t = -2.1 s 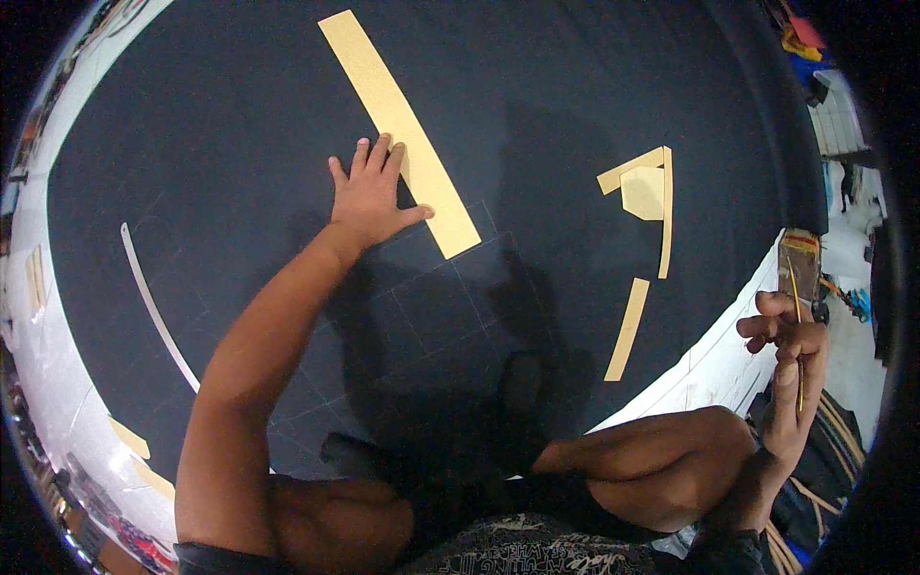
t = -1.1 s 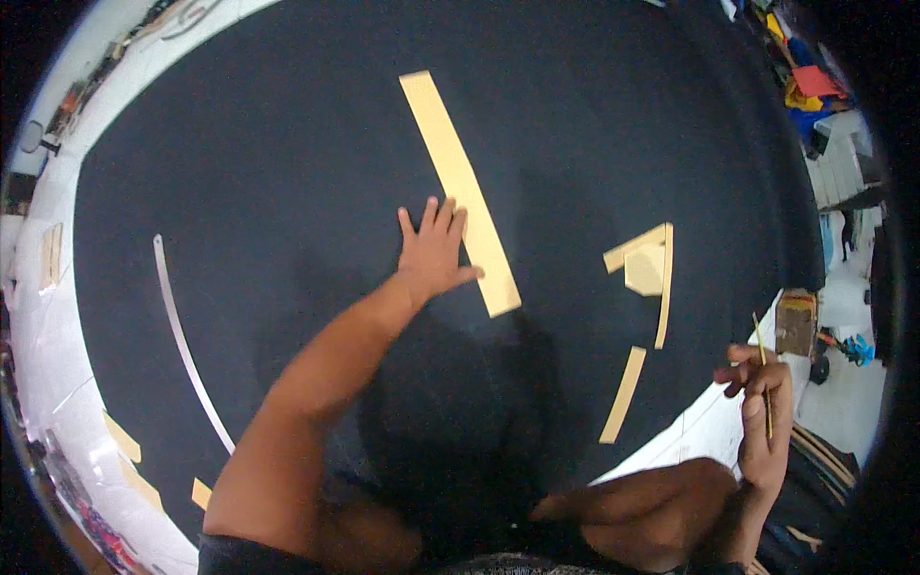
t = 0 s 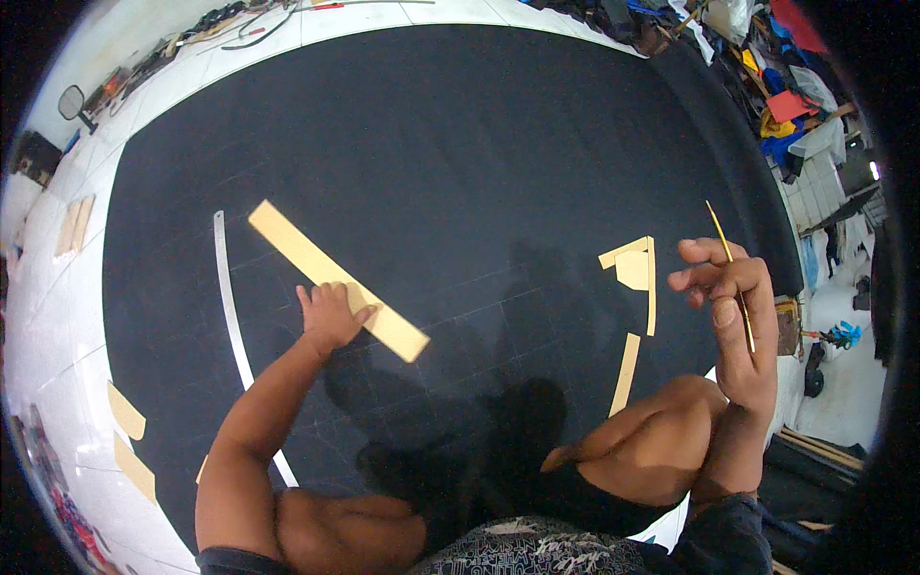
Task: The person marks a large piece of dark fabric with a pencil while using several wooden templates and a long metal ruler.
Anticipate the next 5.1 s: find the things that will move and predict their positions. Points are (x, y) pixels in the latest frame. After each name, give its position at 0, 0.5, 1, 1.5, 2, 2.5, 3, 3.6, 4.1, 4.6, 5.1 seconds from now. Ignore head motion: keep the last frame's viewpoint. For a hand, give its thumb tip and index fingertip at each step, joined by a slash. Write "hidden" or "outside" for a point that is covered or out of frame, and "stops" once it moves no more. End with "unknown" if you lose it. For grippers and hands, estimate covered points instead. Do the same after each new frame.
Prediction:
long wide wooden template: (336, 282) (365, 301) (390, 292) (385, 291) (385, 292) (374, 288) (369, 286) (359, 288) (368, 293) (380, 293) (403, 300)
thin yellow pencil: (733, 273) (758, 248) (790, 228) (791, 228) (799, 235) (661, 335) (628, 361) (647, 301) (622, 316) (594, 221) (460, 275)
short wide wooden template: (625, 374) (625, 374) (625, 374) (625, 374) (625, 374) (625, 374) (605, 359) (585, 335) (606, 313) (631, 278) (631, 278)
hexagonal wooden template: (632, 269) (632, 269) (632, 269) (632, 269) (632, 269) (632, 269) (632, 269) (653, 285) (665, 300) stops
long thin wooden strip: (653, 286) (653, 286) (653, 286) (653, 286) (653, 286) (653, 286) (653, 286) (668, 307) (677, 321) stops
left hand: (374, 311)/(341, 289) (356, 333)/(343, 297) (390, 343)/(376, 305) (367, 336)/(365, 298) (360, 334)/(364, 297) (345, 339)/(348, 304) (294, 367)/(294, 343) (247, 384)/(240, 366) (276, 365)/(266, 351) (323, 374)/(310, 340) (392, 353)/(370, 313)
right hand: (720, 296)/(712, 293) (757, 259)/(730, 244) (804, 236)/(771, 214) (809, 237)/(773, 218) (820, 246)/(786, 231) (654, 331)/(666, 335) (603, 349)/(615, 359) (637, 299)/(644, 292) (592, 323)/(606, 308) (582, 243)/(584, 226) (453, 294)/(451, 273)

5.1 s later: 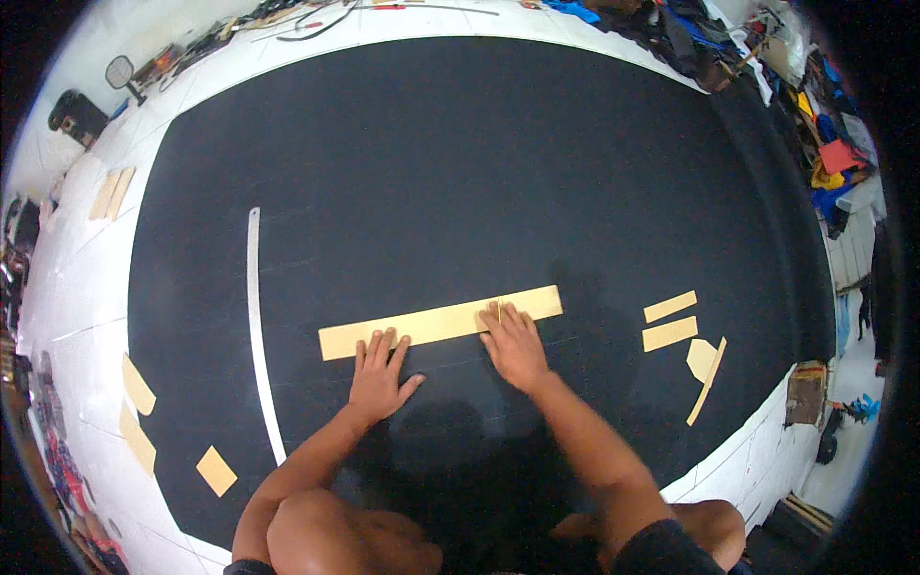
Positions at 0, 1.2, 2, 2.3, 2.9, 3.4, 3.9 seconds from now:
long wide wooden template: (440, 323) (451, 315) (465, 308) (468, 308) (451, 314) stops
left hand: (420, 380)/(404, 337) (407, 374)/(380, 331) (409, 370)/(384, 332) unknown
right hand: (490, 331)/(490, 309) (488, 334)/(492, 308) (503, 328)/(500, 308) (503, 328)/(501, 307) (471, 350)/(480, 321) stops

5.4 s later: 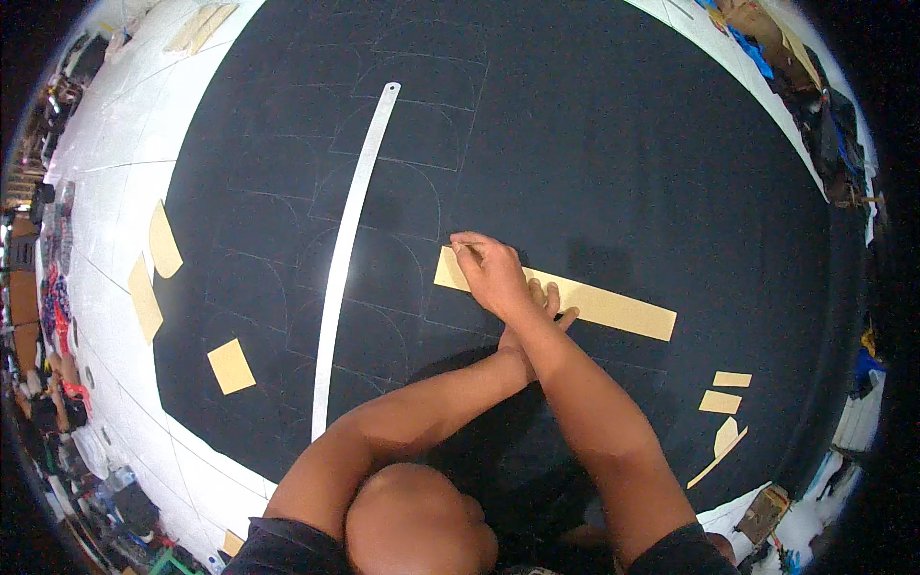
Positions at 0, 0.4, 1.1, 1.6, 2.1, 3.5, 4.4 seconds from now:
long wide wooden template: (562, 295) (561, 296) (558, 295) (570, 297) (558, 295) (559, 293) (569, 263)
thin yellow pencil: (469, 243) (465, 249) (618, 294) (685, 320) (683, 321) (587, 341) (620, 308)
left hand: (564, 348)/(575, 307) (561, 346)/(572, 308) (555, 369)/(566, 306) (543, 369)/(564, 305) (540, 368)/(562, 304) (538, 344)/(541, 290) (536, 311)/(536, 258)
right hand: (458, 244)/(455, 238) (461, 251)/(457, 244) (612, 293)/(608, 288) (676, 310)/(670, 308) (680, 312)/(675, 312) (577, 342)/(587, 324) (606, 309)/(619, 291)

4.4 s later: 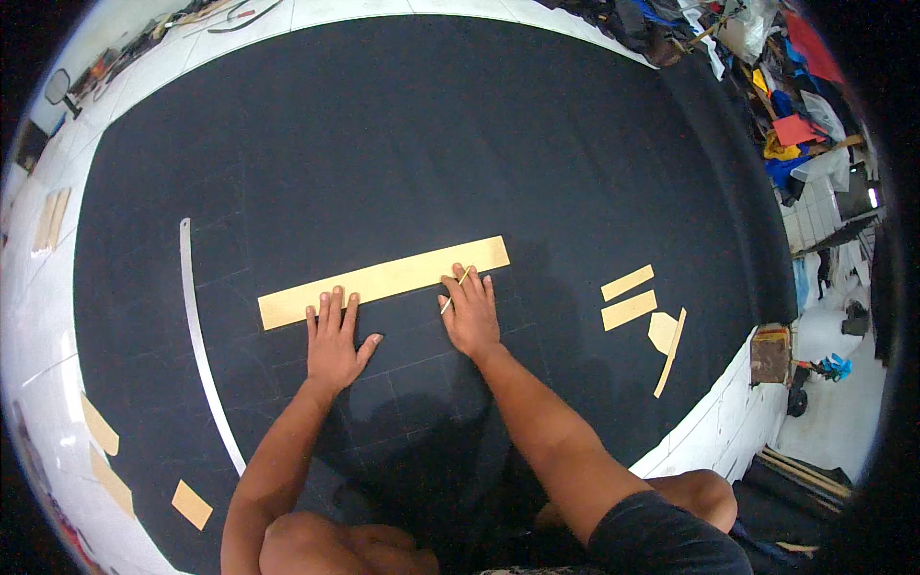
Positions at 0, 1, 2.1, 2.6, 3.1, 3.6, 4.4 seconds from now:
thin yellow pencil: (456, 290) (467, 289) (473, 287) (466, 290) (465, 292) (458, 292) (363, 260)
left hand: (377, 335)/(353, 293) (350, 334)/(322, 304) (356, 332)/(323, 302) (363, 338)/(336, 299) (387, 335)/(364, 290) (402, 347)/(390, 295) (417, 348)/(399, 294)
right hand: (443, 298)/(446, 276) (453, 299)/(456, 279) (463, 295)/(462, 275) (456, 298)/(455, 278) (450, 300)/(452, 280) (447, 302)/(449, 281) (364, 262)/(361, 257)

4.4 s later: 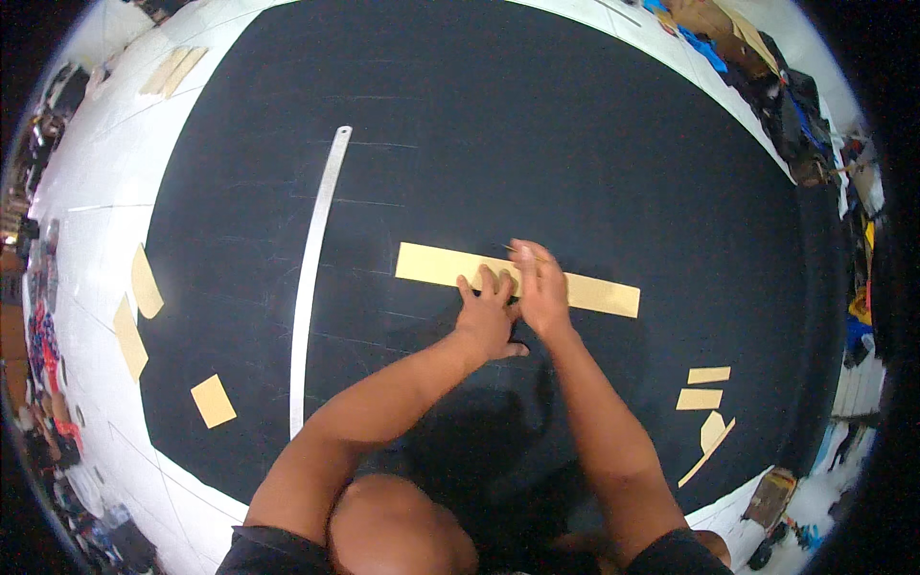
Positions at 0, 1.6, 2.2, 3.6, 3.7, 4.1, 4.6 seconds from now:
long wide wooden template: (522, 280) (509, 281) (505, 282) (520, 232) (534, 235) stops
thin yellow pencil: (517, 250) (634, 289) (647, 294) (613, 234) (649, 238) (741, 308) (647, 301)
left hand: (522, 351)/(526, 293) (513, 355)/(523, 294) (509, 355)/(521, 293) (380, 294)/(364, 271) (379, 295)/(366, 273) (373, 296)/(366, 273) (322, 237)/(322, 233)
right hand: (521, 254)/(514, 246) (624, 283)/(621, 283) (645, 286)/(639, 287) (601, 250)/(600, 231) (637, 255)/(638, 239) (724, 323)/(730, 318) (636, 312)/(638, 305)

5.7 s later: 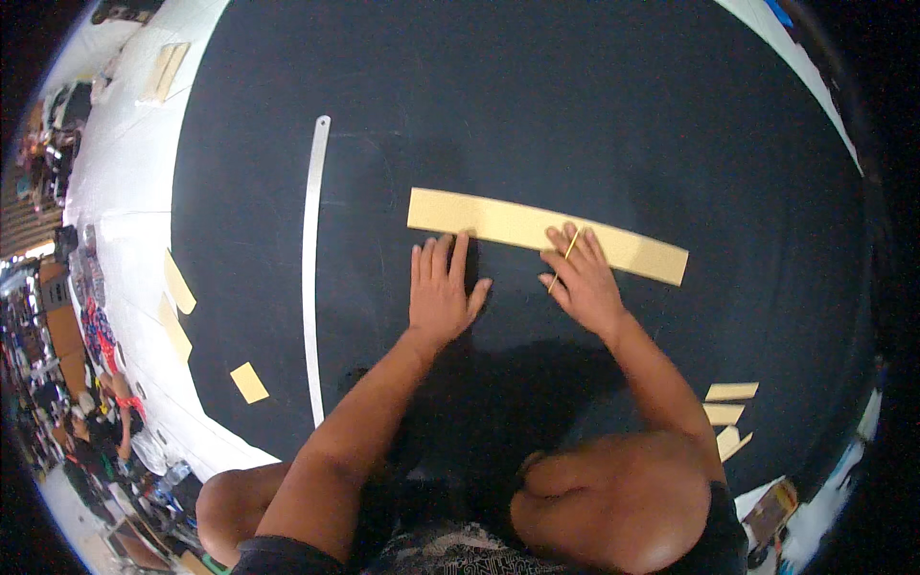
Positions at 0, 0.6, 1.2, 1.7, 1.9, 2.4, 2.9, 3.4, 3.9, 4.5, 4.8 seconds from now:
long wide wooden template: (553, 231) (546, 241) (540, 243) (539, 244) stops
thin yellow pencil: (563, 262) (563, 283) (558, 286) (558, 286) (555, 285) (558, 283) (558, 285) (557, 287) (474, 211) (429, 214) (446, 222)
left hand: (488, 283)/(465, 235) (485, 282)/(461, 237) (481, 283)/(449, 238) (482, 283)/(448, 238) (478, 283)/(445, 239) (465, 274)/(438, 238) (467, 246)/(432, 223) (472, 250)/(434, 225) (478, 255)/(444, 227) stops

